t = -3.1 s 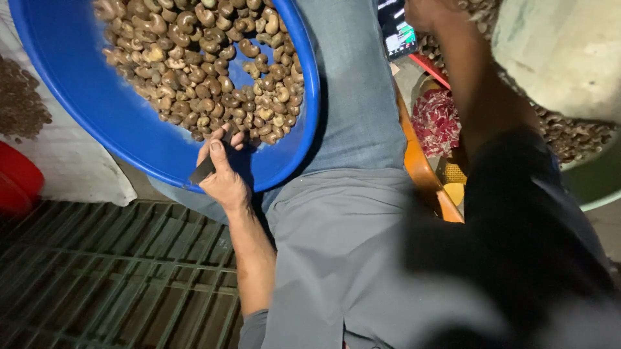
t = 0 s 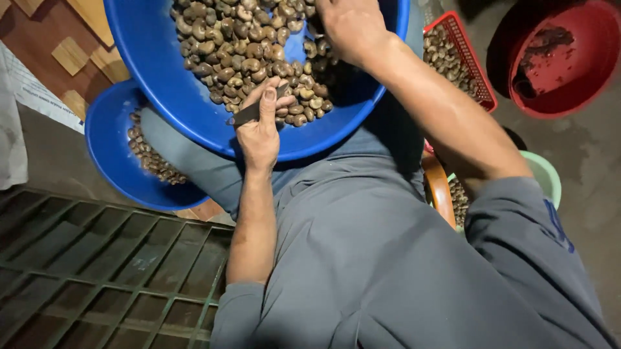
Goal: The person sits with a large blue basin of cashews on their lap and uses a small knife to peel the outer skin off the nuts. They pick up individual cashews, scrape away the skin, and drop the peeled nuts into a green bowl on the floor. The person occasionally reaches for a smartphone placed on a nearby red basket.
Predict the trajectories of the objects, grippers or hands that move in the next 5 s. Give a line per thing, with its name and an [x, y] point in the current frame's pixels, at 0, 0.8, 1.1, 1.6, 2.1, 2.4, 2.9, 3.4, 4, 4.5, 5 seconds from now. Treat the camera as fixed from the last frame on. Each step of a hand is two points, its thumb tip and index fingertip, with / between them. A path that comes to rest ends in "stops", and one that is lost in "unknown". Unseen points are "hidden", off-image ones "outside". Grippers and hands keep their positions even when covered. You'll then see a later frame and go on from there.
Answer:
small dark knife: [254, 111] [253, 117] [253, 120] [253, 122] [253, 125] [255, 127] [256, 129] [254, 124] [255, 124] [249, 118] [251, 120]
brown cashew nut: hidden [287, 78] [288, 80] [290, 79] [289, 81] [292, 80] [295, 82] [295, 80] [300, 84] hidden hidden
left hand: [271, 94]/[276, 81] [276, 96]/[279, 79] [276, 97]/[281, 81] [274, 100]/[280, 83] [279, 104]/[285, 88] [280, 105]/[286, 90] [281, 106]/[286, 89] [279, 103]/[285, 88] [277, 102]/[283, 91] [268, 95]/[279, 84] [265, 100]/[279, 87]

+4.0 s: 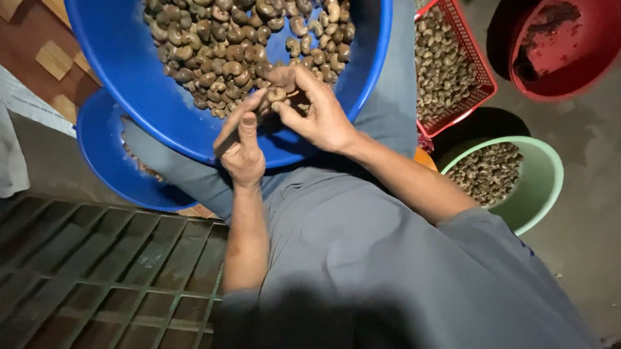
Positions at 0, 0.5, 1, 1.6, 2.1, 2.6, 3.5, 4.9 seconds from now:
small dark knife: [231, 139] [225, 132] [228, 134] [233, 134] [229, 137] [227, 141] [222, 148] [229, 145]
left hand: [253, 115]/[260, 102] [243, 109]/[255, 94] [240, 113]/[255, 98] [249, 119]/[261, 105] [243, 120]/[250, 101] [250, 118]/[259, 101] [247, 124]/[252, 104] [255, 122]/[261, 104]
right hand: [280, 106]/[273, 76] [465, 87]/[467, 84] [493, 117]/[497, 113] [310, 20]/[305, 12] [295, 61]/[284, 22] [279, 110]/[256, 82] [276, 103]/[259, 85] [275, 109]/[268, 90]

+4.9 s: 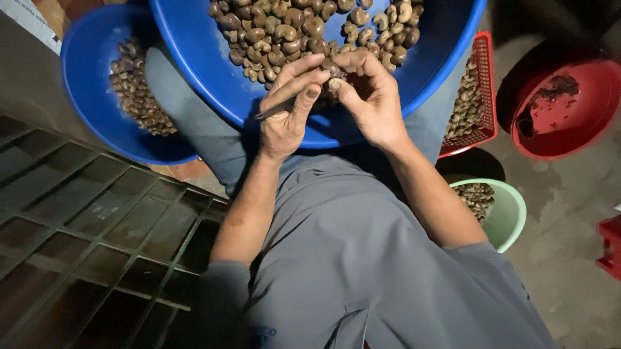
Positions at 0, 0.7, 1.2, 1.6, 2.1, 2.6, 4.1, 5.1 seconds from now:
small dark knife: [279, 107] [282, 108] [276, 109] [283, 111] [284, 115] [273, 103] [277, 101] [275, 85]
left hand: [319, 91]/[326, 75] [323, 92]/[329, 78] [316, 90]/[322, 75] [325, 94]/[330, 78] [324, 96]/[329, 79] [305, 82]/[307, 64] [311, 84]/[313, 63] [303, 70]/[307, 54]
right hand: [334, 84]/[335, 63] [341, 85]/[339, 55] [337, 83]/[342, 49] [335, 86]/[349, 40] [335, 85]/[352, 34] [396, 90]/[421, 49] [381, 1]/outside [331, 65]/[336, 44]

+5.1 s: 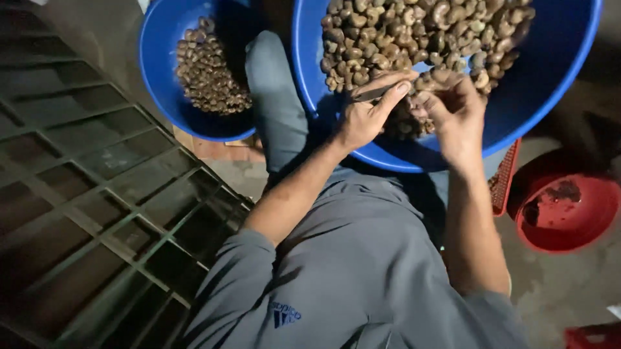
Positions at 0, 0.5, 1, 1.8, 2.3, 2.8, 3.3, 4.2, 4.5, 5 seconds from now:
small dark knife: [374, 93] [378, 101] [372, 99] [374, 102] stops
brown cashew nut: [419, 100] [425, 100] [424, 99] [432, 94] [432, 94] stops
left hand: [405, 89]/[412, 78] [412, 105]/[423, 96] [407, 99]/[417, 89] [411, 102]/[421, 93] [415, 104]/[424, 93] [418, 106]/[426, 95] [419, 107]/[427, 97] [415, 107]/[424, 95] [414, 104]/[423, 93] [415, 106]/[425, 99]
right hand: [422, 95]/[433, 80] [414, 106]/[429, 98] [413, 108]/[427, 95] [421, 107]/[426, 94] [419, 108]/[432, 85] [424, 108]/[432, 80] [416, 108]/[425, 92] [437, 104]/[436, 90] [428, 108]/[436, 87] [421, 112]/[431, 86]

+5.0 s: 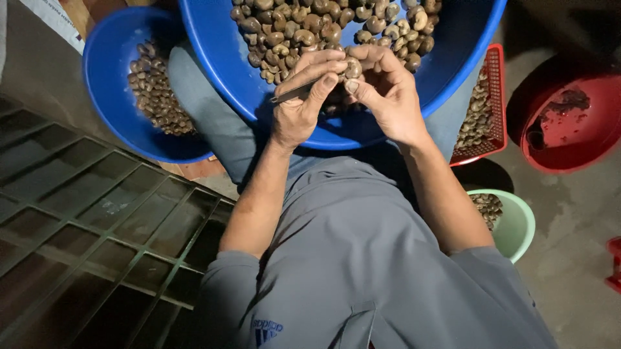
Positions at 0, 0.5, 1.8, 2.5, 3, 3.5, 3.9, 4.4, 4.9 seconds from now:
small dark knife: [295, 92] [296, 91] [297, 92] [295, 90] [294, 89] [288, 89] [288, 81] stops
left hand: [337, 82]/[347, 70] [339, 82]/[347, 69] [338, 81]/[344, 68] [335, 79]/[342, 65] [334, 78]/[341, 64] [330, 76]/[338, 66] [319, 69]/[327, 55] [320, 70]/[327, 56] [317, 71]/[323, 60]
right hand: [350, 85]/[351, 52] [349, 89]/[354, 54] [341, 86]/[351, 66] [342, 84]/[351, 49] [342, 85]/[349, 57] [344, 85]/[353, 58] [462, 111]/[480, 93] [473, 208]/[486, 208] [439, 63]/[446, 30]

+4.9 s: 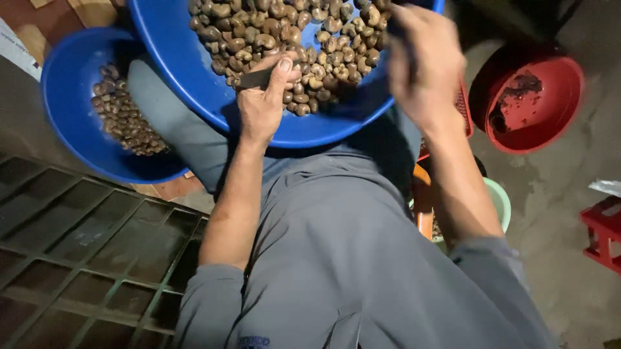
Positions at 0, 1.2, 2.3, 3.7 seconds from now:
small dark knife: [259, 78] [263, 90] [254, 91] [259, 94]
left hand: [286, 67]/[291, 57] [297, 72]/[304, 62] [292, 73]/[299, 62] [297, 78]/[302, 65]
right hand: [399, 45]/[398, 10] [313, 68]/[302, 46] [311, 81]/[306, 55] [317, 72]/[318, 59]

